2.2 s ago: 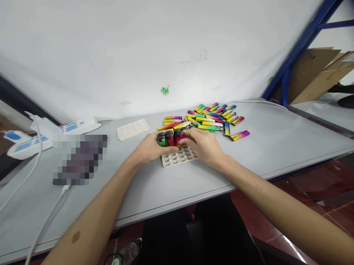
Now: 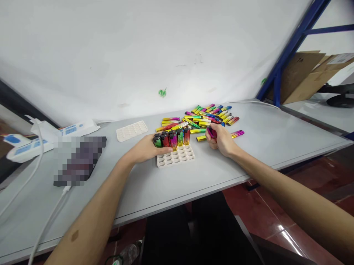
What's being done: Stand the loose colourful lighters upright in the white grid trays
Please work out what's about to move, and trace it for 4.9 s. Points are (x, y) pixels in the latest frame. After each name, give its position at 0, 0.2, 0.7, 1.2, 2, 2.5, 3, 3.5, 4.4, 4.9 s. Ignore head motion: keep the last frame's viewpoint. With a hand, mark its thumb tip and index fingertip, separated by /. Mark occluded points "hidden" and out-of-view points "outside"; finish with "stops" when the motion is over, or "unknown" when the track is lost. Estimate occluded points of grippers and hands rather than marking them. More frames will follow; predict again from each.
pink and gold lighter: (211, 132) (211, 132) (191, 138) (182, 139) stops
green and gold lighter: hidden hidden (208, 134) (208, 134) (208, 135) (205, 134) (211, 131) (211, 132) (193, 138) (190, 138)
right hand: (209, 123)/(212, 139) (209, 122)/(210, 137) (194, 138)/(193, 135) (184, 142)/(181, 139) (210, 138)/(210, 135) (201, 125)/(201, 134) (209, 119)/(213, 137) (209, 120)/(213, 138) (195, 140)/(200, 137) (190, 143)/(193, 146)

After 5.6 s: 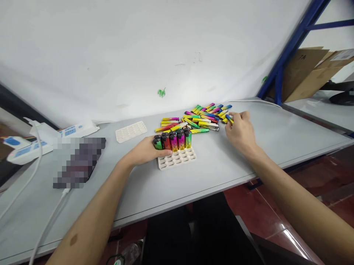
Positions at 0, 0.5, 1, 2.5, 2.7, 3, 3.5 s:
blue and gold lighter: (230, 120) (201, 127) (198, 129) hidden (210, 127) (187, 131) (160, 150)
left hand: (173, 152)/(170, 145) (173, 152)/(170, 146) (173, 154)/(170, 145) (168, 157)/(165, 148) (168, 157)/(165, 148) (164, 155)/(165, 147) (163, 160)/(165, 151)
right hand: (227, 123)/(226, 116) (201, 131)/(198, 125) (199, 128)/(196, 131) unknown

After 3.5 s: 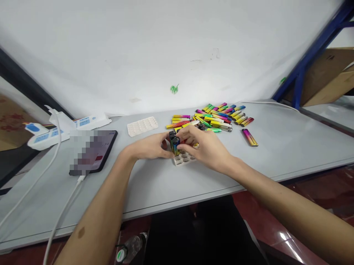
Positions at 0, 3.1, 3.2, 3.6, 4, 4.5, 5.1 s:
pink and gold lighter: (249, 137) (224, 129) (222, 130) (215, 131) (181, 142) stops
left hand: (176, 156)/(177, 147) (182, 153)/(178, 143) (182, 153)/(178, 143) (183, 154)/(181, 141) (183, 154)/(183, 144) (186, 152)/(183, 143) (186, 150)/(180, 140)
right hand: (179, 148)/(177, 139) (222, 118)/(223, 136) unknown

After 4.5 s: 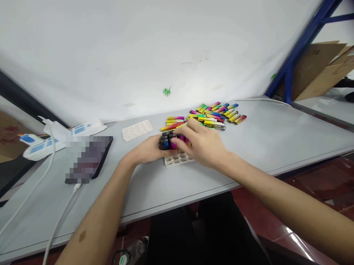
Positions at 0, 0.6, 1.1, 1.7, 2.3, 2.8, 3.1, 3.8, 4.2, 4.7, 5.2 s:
green and gold lighter: (209, 129) (211, 127) (211, 128) (210, 131) (211, 132) (208, 127) (201, 133) (181, 146) stops
right hand: (176, 136)/(179, 134) (207, 130)/(210, 129) (208, 127)/(211, 125) (210, 121)/(217, 138) (209, 121)/(217, 139) (210, 121)/(205, 133) (200, 132)/(200, 127) (183, 145)/(184, 143) (184, 144)/(181, 135) (221, 138)/(227, 138) unknown

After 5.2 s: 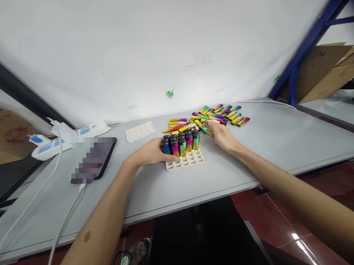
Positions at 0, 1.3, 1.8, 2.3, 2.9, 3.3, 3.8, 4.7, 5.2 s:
silver and gold lighter: hidden (216, 129) (204, 140) (193, 147) (191, 145) stops
green and gold lighter: (201, 126) (201, 126) (201, 126) (201, 126) (202, 126) (213, 125) (213, 131) (211, 131) (203, 137)

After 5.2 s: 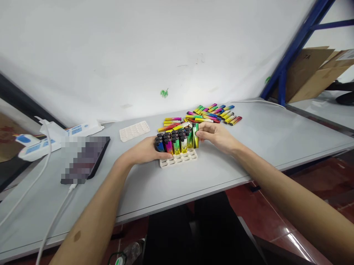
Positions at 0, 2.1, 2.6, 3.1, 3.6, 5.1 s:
green and gold lighter: (196, 135) (191, 142) stops
silver and gold lighter: hidden (209, 129) (210, 128) (211, 127) (201, 135) (162, 153)
left hand: (174, 156)/(172, 143) (156, 131)/(155, 134) (154, 144)/(160, 137) (156, 142)/(162, 133) (157, 142)/(162, 136) (161, 125)/(165, 126)
right hand: (196, 134)/(197, 135) (205, 121)/(205, 128) unknown

